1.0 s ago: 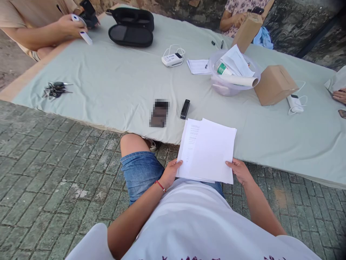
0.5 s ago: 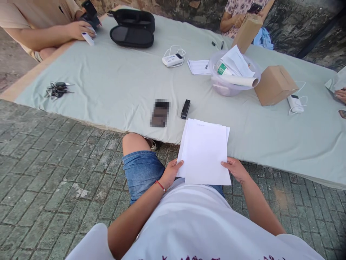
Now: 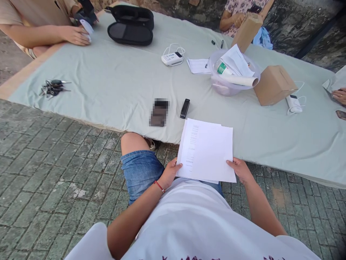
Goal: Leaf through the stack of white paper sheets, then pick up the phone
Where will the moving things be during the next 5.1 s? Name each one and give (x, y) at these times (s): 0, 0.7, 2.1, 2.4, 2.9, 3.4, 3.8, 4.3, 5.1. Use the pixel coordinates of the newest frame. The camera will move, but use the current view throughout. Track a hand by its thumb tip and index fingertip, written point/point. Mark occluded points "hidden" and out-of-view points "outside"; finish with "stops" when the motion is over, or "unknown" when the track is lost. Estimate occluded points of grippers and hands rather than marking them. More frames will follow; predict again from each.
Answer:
stack of white paper sheets: (206, 151) (203, 149) (207, 149) (203, 147) (204, 152) (205, 153) (206, 153) (205, 158) (206, 161)
left hand: (185, 164)/(186, 159) (190, 155)/(194, 155) (193, 151)/(197, 143) (195, 139)/(195, 135) (193, 132)/(197, 127) (199, 134)/(201, 131) (200, 135)/(202, 132) (201, 137)/(202, 133) (203, 139)/(204, 134)
right hand: (227, 161)/(224, 160) (219, 158)/(216, 154) (219, 160)/(216, 152) (214, 151)/(212, 146) (217, 156)/(213, 152) (219, 157)/(216, 152) (217, 117)/(218, 108) (197, 130)/(196, 124) (192, 134)/(189, 127)

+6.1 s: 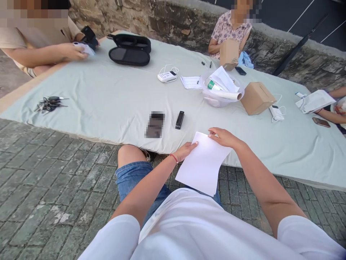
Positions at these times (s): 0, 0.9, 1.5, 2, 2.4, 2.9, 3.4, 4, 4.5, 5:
left hand: (199, 142)/(201, 149) (195, 141)/(197, 150) (195, 141)/(197, 148) (190, 137)/(193, 144) (188, 138)/(192, 142) (196, 145)/(196, 143) (197, 143)/(196, 142) (193, 142)/(196, 143) stops
right hand: (210, 136)/(207, 134) (199, 139)/(197, 131) (201, 142)/(198, 133) (225, 142)/(219, 136) (214, 154)/(210, 149) (219, 146)/(213, 147) (215, 148)/(211, 147) (215, 147)/(211, 145) (217, 143)/(213, 140) (221, 137)/(219, 137)

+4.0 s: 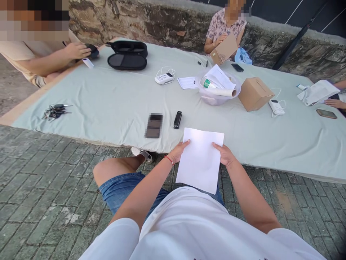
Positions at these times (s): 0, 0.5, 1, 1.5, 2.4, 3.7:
stack of white paper sheets: (200, 159) (200, 157) (199, 157) (199, 153) (201, 150) (207, 157)
left hand: (190, 140)/(194, 142) (190, 143)/(192, 142) (189, 143)/(191, 142) (187, 141)/(189, 141) (161, 126)/(151, 117) (161, 140)/(164, 138)
right hand: (212, 144)/(209, 142) (214, 140)/(210, 137) (218, 134)/(216, 134) (211, 139)/(208, 140) (215, 140)/(212, 140) (218, 145)/(216, 145)

